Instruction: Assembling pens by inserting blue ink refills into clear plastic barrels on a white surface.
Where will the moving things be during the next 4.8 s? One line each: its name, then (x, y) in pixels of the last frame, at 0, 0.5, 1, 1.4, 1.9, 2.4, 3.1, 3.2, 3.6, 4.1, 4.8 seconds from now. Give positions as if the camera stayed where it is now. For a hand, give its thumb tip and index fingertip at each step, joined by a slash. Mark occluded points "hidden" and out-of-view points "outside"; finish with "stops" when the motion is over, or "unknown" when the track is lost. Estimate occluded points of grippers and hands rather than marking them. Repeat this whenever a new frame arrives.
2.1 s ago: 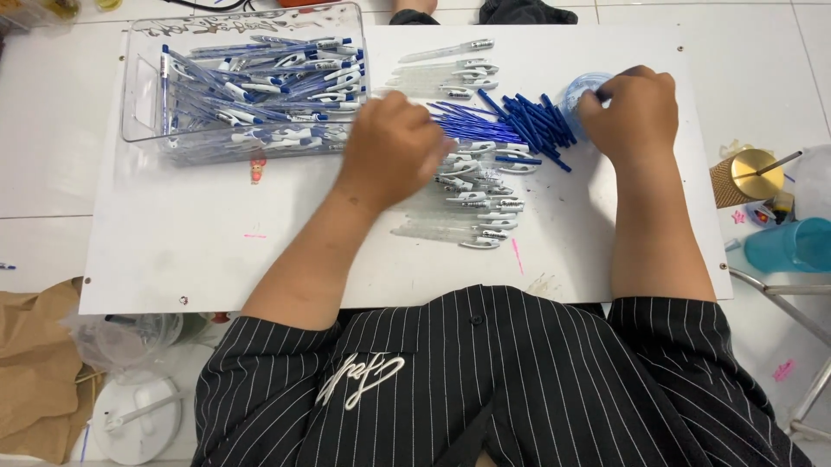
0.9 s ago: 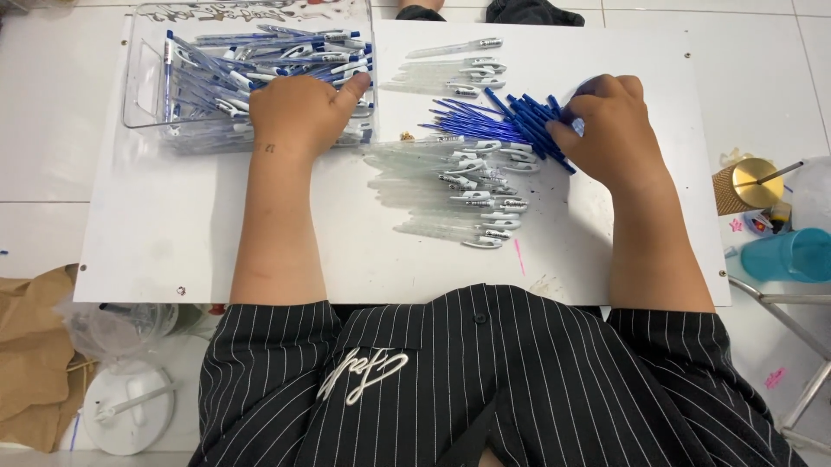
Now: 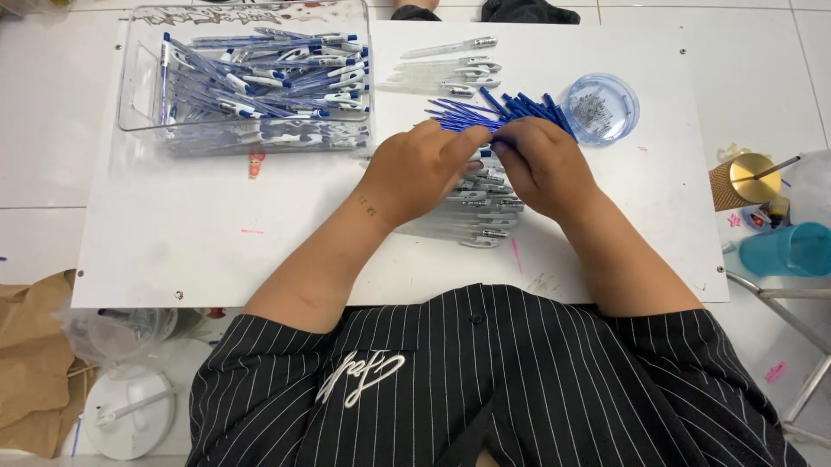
clear pen with white clip: (448, 153) (444, 156) (447, 153) (438, 149) (443, 151) (410, 128) (431, 137) (430, 137) (433, 132) (432, 143) (431, 108)
blue ink refill: hidden hidden hidden hidden (493, 143) (511, 82) hidden hidden hidden hidden hidden
left hand: (466, 150)/(482, 130) (463, 156)/(480, 133) (462, 149)/(487, 130) (446, 143)/(468, 126) (459, 151)/(473, 139) (429, 116)/(444, 104) (464, 143)/(469, 151) (464, 144)/(469, 153) (458, 141)/(470, 150) (465, 160)/(470, 152) (340, 53)/(310, 56)
right hand: (498, 143)/(493, 133) (489, 155)/(487, 149) (515, 130)/(509, 138) (589, 88)/(580, 92) (501, 155)/(497, 131) (567, 87)/(558, 82) (480, 163)/(472, 148) (480, 163)/(473, 150) (479, 159)/(471, 148) (551, 95)/(550, 93) (587, 99)/(598, 96)

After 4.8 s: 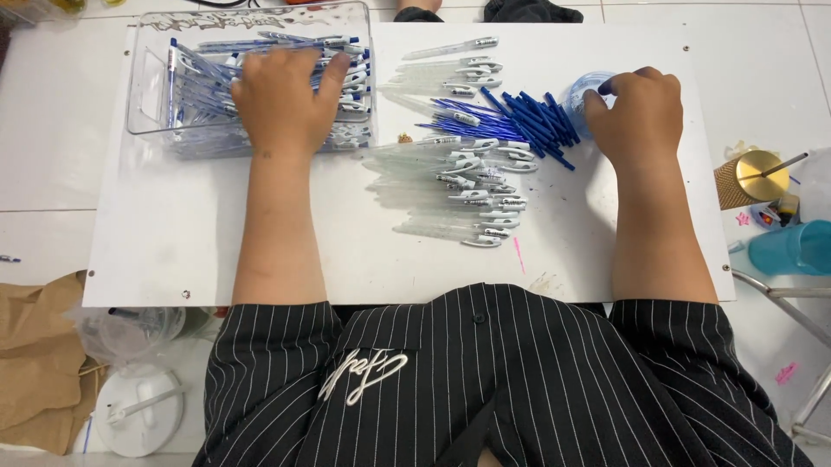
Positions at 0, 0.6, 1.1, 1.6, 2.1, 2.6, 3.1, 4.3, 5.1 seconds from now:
clear pen with white clip: hidden hidden (343, 97) (441, 159) (474, 159) (451, 136) (449, 149) (446, 144) (428, 127)
blue ink refill: hidden hidden hidden hidden hidden hidden hidden (505, 137) (489, 115)
left hand: (345, 54)/(315, 58) (352, 69)/(320, 128) (383, 89)/(348, 118) (522, 315)/(484, 252) (515, 180)/(523, 147) (474, 139)/(490, 119) (471, 143)/(506, 126) (458, 143)/(495, 127) (456, 130)/(471, 121)
right hand: (594, 97)/(604, 94) (589, 90)/(599, 99) (540, 105)/(550, 107) (463, 183)/(449, 155) (485, 187)/(473, 147) (500, 142)/(497, 130) (505, 142)/(501, 154) (514, 139)/(515, 136) (503, 147)/(511, 109)

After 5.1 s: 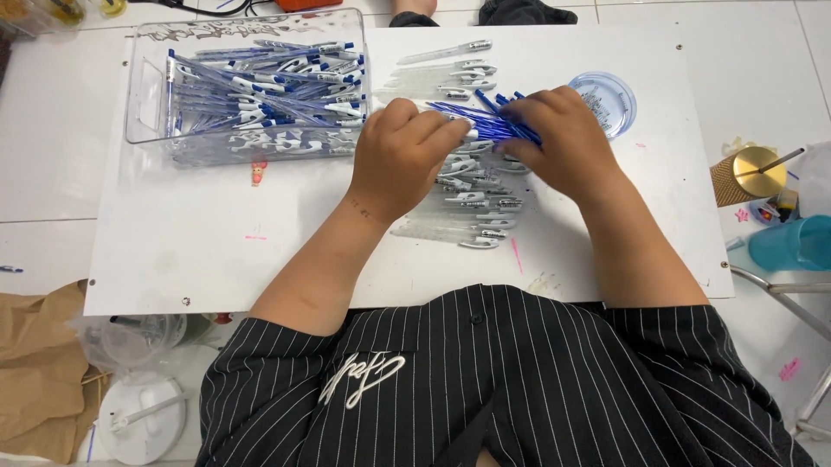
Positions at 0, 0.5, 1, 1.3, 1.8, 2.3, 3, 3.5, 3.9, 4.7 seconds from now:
clear pen with white clip: (422, 130) (429, 124) (431, 152) hidden hidden hidden hidden hidden hidden hidden
clear pen with white clip: hidden hidden hidden hidden hidden (330, 96) (400, 139) (401, 139) (399, 137) (423, 136)
left hand: (450, 132)/(464, 123) (458, 133)/(472, 143) (471, 174)/(474, 161) (437, 115)/(422, 107) (365, 79)/(335, 136) (384, 78)/(355, 89) (463, 158)/(446, 108) (456, 149)/(438, 134) (446, 130)/(466, 114) (461, 140)/(487, 106)
right hand: (498, 148)/(505, 110) (481, 153)/(481, 142) (574, 94)/(579, 94) (595, 111)/(600, 107) (583, 99)/(595, 104) (559, 85)/(563, 85) (557, 81)/(569, 77) (561, 88)/(567, 86) (605, 84)/(610, 84) (487, 133)/(487, 128)

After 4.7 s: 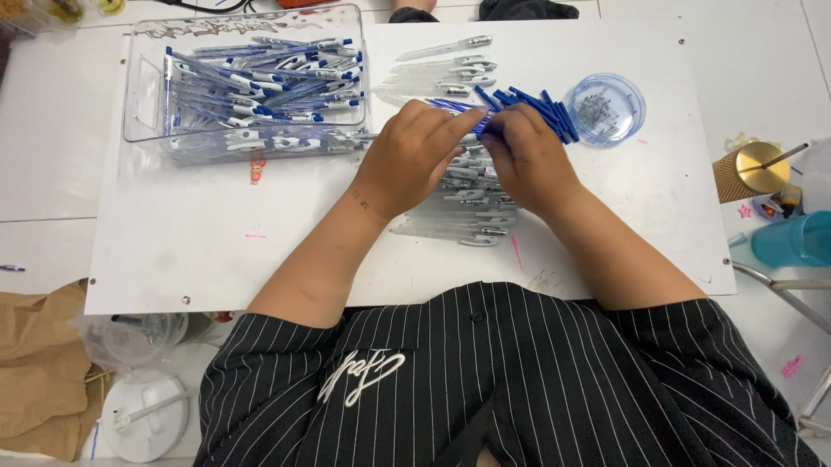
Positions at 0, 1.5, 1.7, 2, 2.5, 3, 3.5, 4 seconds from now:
clear pen with white clip: (422, 135) (429, 141) (413, 138) (411, 131) (428, 120) (428, 120) (433, 146) (434, 149)
blue ink refill: hidden (488, 133) (493, 112) (497, 104) hidden hidden hidden hidden
left hand: (460, 139)/(486, 104) (445, 141)/(481, 131) (436, 130)/(467, 118) (420, 126)/(459, 107) (461, 136)/(475, 129) (464, 137)/(479, 130) (461, 158)/(474, 145) (362, 81)/(335, 67)
right hand: (486, 132)/(486, 127) (498, 138)/(494, 131) (528, 110)/(526, 105) (542, 101)/(540, 99) (480, 149)/(481, 132) (479, 150)/(482, 137) (611, 101)/(613, 97) (593, 92)/(609, 96)

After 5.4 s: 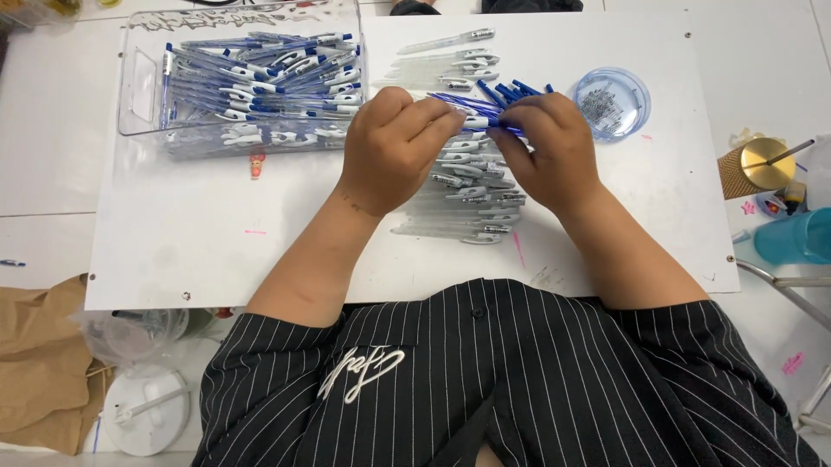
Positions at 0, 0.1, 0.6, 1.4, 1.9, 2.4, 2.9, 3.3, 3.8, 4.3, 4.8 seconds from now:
clear pen with white clip: (435, 119) (434, 121) (443, 140) (421, 135) (386, 132) (414, 126) (428, 121) (435, 137) stops
left hand: (451, 117)/(460, 112) (462, 124)/(461, 119) (456, 132)/(486, 123) (430, 132)/(470, 111) (407, 108)/(446, 92) (444, 121)/(453, 120) (460, 132)/(467, 134) (465, 149)/(469, 140) (408, 86)/(377, 68) (367, 85)/(332, 131) (371, 79)/(326, 91)
right hand: (496, 131)/(502, 119) (496, 130)/(505, 114) (499, 132)/(495, 136) (544, 103)/(543, 97) (537, 99)/(533, 94) (492, 139)/(491, 115) (480, 147)/(480, 131) (570, 93)/(570, 93) (603, 94)/(616, 91) (599, 74)/(618, 87) (595, 59)/(631, 28)

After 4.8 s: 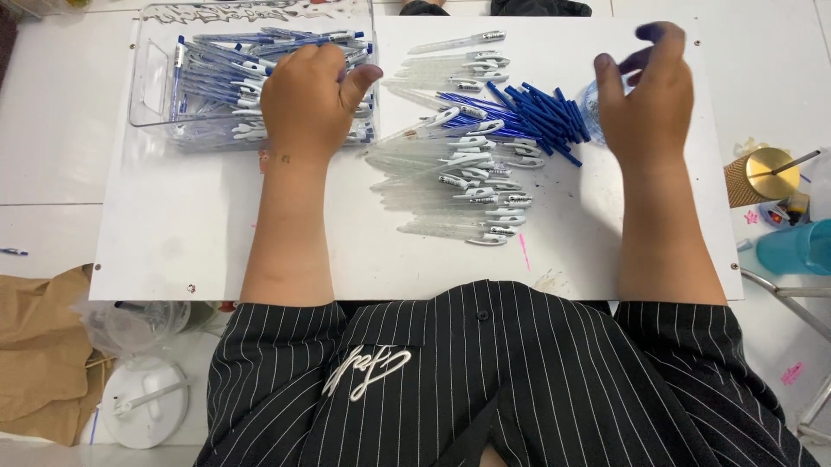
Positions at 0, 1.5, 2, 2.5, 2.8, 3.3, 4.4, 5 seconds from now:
clear pen with white clip: (325, 84) (436, 128) (433, 125) (420, 123) (418, 117) (434, 120) (429, 142) hidden
blue pen end plug: hidden (546, 91) (544, 84) (564, 66) (564, 66) (564, 66) (564, 66) (584, 43)
left hand: (382, 75)/(335, 86) (463, 128)/(491, 118) (459, 133)/(483, 120) (448, 118)/(476, 106) (453, 112)/(467, 100) (464, 128)/(481, 122) (471, 154)/(475, 126) (331, 37)/(318, 24)
right hand: (606, 61)/(644, 30) (573, 103)/(555, 106) (578, 94)/(589, 106) (540, 103)/(540, 98) (538, 100)/(539, 93) (488, 154)/(488, 128) (602, 107)/(623, 107) (585, 41)/(605, 42)

